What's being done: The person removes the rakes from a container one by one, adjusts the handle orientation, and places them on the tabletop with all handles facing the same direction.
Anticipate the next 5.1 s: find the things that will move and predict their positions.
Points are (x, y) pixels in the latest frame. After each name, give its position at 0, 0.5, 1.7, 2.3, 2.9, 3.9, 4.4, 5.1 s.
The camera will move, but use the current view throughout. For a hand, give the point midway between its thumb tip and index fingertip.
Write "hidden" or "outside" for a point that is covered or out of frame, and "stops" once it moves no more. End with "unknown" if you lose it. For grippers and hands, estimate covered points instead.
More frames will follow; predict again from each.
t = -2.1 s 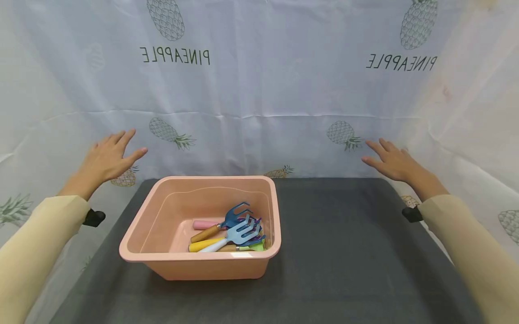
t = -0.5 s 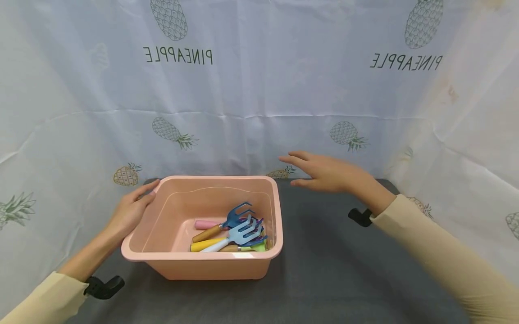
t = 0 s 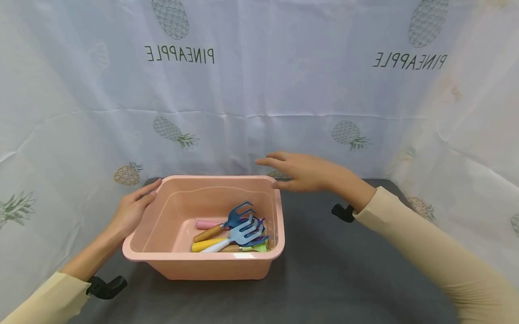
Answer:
blue rake with wooden handle: (225, 225) (225, 225) (225, 225) (225, 225) (225, 225) (224, 227) (219, 217) (219, 201)
right hand: (262, 176) (234, 183) (196, 211) (198, 223) (206, 231) (206, 233) (198, 228) (198, 205)

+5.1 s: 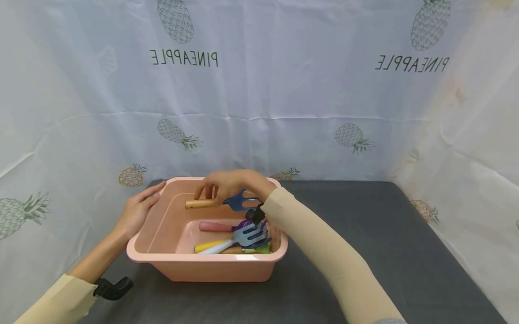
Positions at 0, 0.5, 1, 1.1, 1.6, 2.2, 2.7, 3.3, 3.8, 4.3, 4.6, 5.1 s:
blue rake with wooden handle: (222, 202) (231, 188) (262, 178) (270, 178) (307, 175) (322, 190) (320, 203) (317, 205) (316, 201) (314, 198) stops
right hand: (202, 206) (208, 189) (237, 177) (246, 177) (283, 172) (304, 186) (303, 201) (302, 203) (304, 200) stops

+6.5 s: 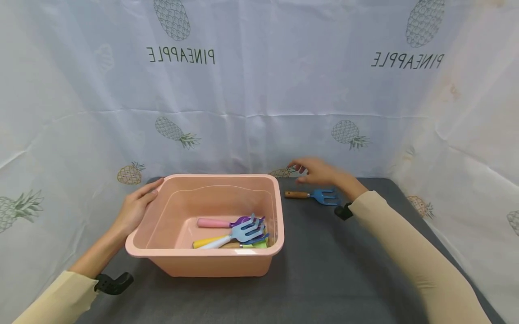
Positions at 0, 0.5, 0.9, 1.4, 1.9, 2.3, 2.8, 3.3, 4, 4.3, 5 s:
light blue plastic rake: (233, 236) (233, 236) (233, 236) (233, 236) (233, 236) (233, 236) (233, 236) (231, 236) (225, 230) (221, 225) (217, 217)
right hand: (291, 175) (273, 163) (244, 174) (200, 206) (195, 233) (201, 238) (202, 245) (215, 248) (209, 237) (199, 232) (192, 220)

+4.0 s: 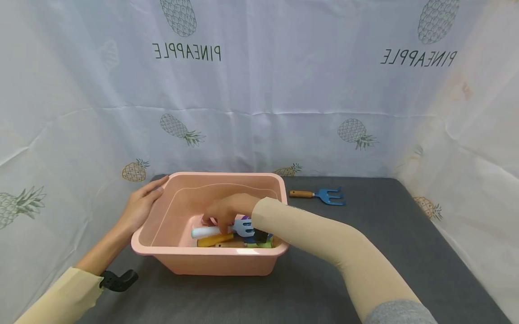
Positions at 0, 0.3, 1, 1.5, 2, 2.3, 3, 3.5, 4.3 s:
light blue plastic rake: (230, 229) (226, 224) (222, 216) (220, 211) (219, 202) (221, 192) (269, 174) (301, 178) (324, 195)
right hand: (214, 236) (203, 231) (197, 219) (192, 214) (195, 199) (197, 191) (245, 170) (278, 171) (306, 188)

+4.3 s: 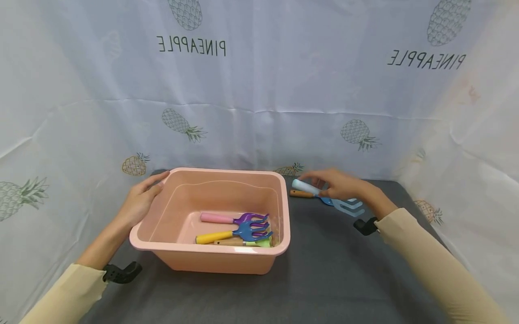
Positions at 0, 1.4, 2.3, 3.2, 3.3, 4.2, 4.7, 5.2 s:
light blue plastic rake: (327, 196) (325, 218) stops
right hand: (309, 188) (308, 213) (307, 209) (296, 173) (289, 171) (213, 187) (196, 202) (193, 218)

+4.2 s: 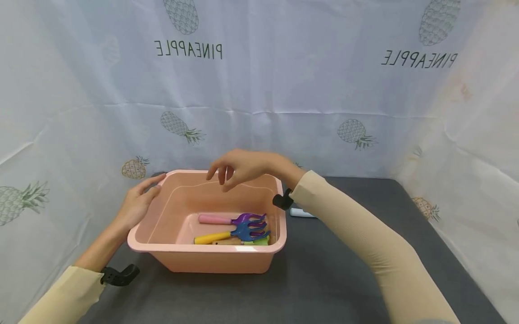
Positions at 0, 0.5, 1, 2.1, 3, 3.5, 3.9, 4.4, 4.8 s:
blue rake with yellow handle: (232, 234) (232, 234) (232, 234) (232, 234) (231, 234) (227, 229) (225, 221) (225, 217) (226, 216)
right hand: (213, 187) (196, 202) (193, 219) (205, 235) (205, 242) (201, 236) (197, 224) (198, 217) (199, 217)

